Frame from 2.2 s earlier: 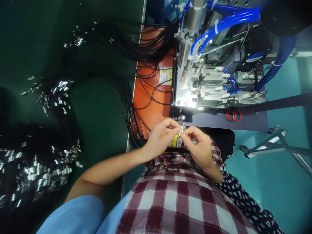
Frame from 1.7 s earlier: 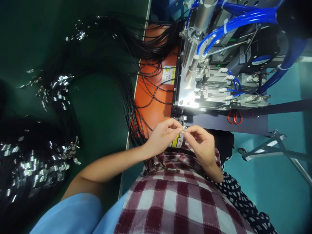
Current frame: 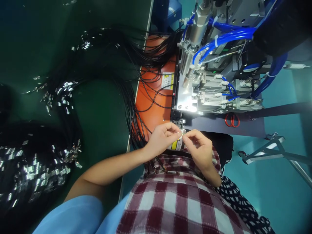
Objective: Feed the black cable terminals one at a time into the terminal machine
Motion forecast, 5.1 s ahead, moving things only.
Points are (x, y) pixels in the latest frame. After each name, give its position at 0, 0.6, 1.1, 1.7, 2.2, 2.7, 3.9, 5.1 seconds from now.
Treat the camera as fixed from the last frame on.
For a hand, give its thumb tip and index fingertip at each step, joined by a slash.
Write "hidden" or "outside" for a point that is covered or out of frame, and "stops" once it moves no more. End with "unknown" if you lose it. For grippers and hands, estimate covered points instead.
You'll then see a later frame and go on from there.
thin black cable: (181, 135) (181, 133) (181, 131) (181, 131) (180, 132) (180, 130) (183, 131) (183, 121)
left hand: (185, 135)/(180, 135) (183, 132)/(180, 133) (184, 132)/(180, 133) (182, 133)/(180, 133) (182, 132)/(180, 132) (182, 132)/(179, 133) (185, 134)/(183, 134) (178, 123)/(181, 122)
right hand: (184, 136)/(184, 139) (183, 135)/(183, 138) (184, 133)/(184, 135) (184, 133)/(184, 136) (183, 133)/(183, 136) (182, 133)/(183, 136) (185, 132)/(186, 137) (186, 120)/(187, 124)

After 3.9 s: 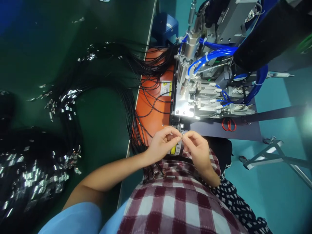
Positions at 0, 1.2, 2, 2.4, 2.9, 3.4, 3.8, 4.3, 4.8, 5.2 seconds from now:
thin black cable: (180, 135) (181, 126) (181, 126) (181, 126) (180, 126) stops
left hand: (183, 138)/(181, 138) (176, 128)/(179, 127) (176, 128)/(179, 125) (176, 128)/(178, 126) (174, 128)/(176, 129) (172, 127)/(177, 129) stops
right hand: (183, 136)/(183, 141) (183, 125)/(185, 128) (183, 126)/(185, 129) (185, 126)/(185, 129) (184, 126)/(185, 129) (185, 126)/(185, 129) (184, 124)/(184, 126) (185, 124)/(185, 127) (183, 125)/(183, 124) (183, 124)/(183, 126)

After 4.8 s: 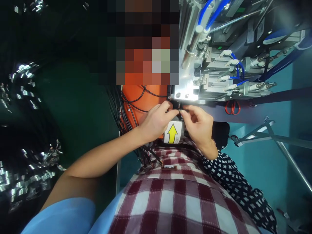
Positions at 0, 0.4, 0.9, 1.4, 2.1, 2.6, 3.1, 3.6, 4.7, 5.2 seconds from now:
right hand: (185, 112)/(185, 109) (185, 110)/(184, 112) (184, 111)/(182, 112) (183, 111)/(182, 113) (189, 111)/(187, 115) (186, 116)/(185, 118) (186, 113)/(187, 117) stops

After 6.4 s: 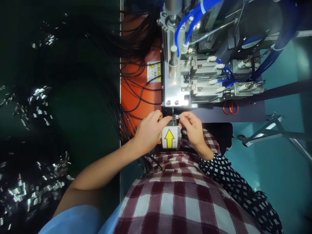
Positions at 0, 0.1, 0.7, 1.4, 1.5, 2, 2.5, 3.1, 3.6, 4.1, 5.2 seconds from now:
thin black cable: (174, 118) (174, 117) (173, 117) (177, 118) (176, 118) (167, 120) (143, 107) stops
thin black cable: hidden hidden hidden hidden hidden hidden hidden (133, 135) (169, 133) (175, 139) (181, 130)
left hand: (164, 122)/(170, 118) (164, 122)/(170, 118) (163, 122)/(170, 119) (168, 122)/(174, 118) (169, 123)/(174, 117) (153, 127)/(160, 116) (150, 131)/(156, 118) (129, 131)/(137, 134) (153, 137)/(160, 135) (173, 145)/(178, 135) (180, 134)/(181, 135)
right hand: (180, 116)/(180, 118) (182, 113)/(180, 116) (182, 115)/(181, 118) (179, 115)/(181, 118) (179, 115)/(181, 118) (180, 115)/(180, 118) (192, 115)/(190, 118) (201, 122)/(200, 125) (188, 139)/(189, 131) (182, 138)/(181, 135) (193, 137)/(189, 134)

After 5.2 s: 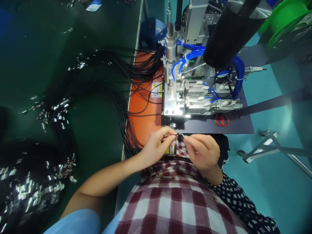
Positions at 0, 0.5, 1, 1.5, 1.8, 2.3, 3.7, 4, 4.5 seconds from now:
thin black cable: (176, 135) (177, 135) (180, 138) (180, 140) (180, 145) (180, 140) (172, 133) stops
left hand: (176, 137)/(177, 139) (174, 137)/(177, 139) (180, 140)/(179, 139) (180, 141)/(180, 145) (181, 145)/(179, 149) (181, 142)/(178, 143) (174, 132)/(170, 134) (175, 133)/(170, 135) (175, 131)/(170, 134)
right hand: (187, 141)/(182, 137) (183, 134)/(184, 138) (181, 140)/(182, 144) (183, 142)/(182, 140) (183, 145)/(183, 146) (192, 140)/(187, 145) (175, 132)/(174, 134) stops

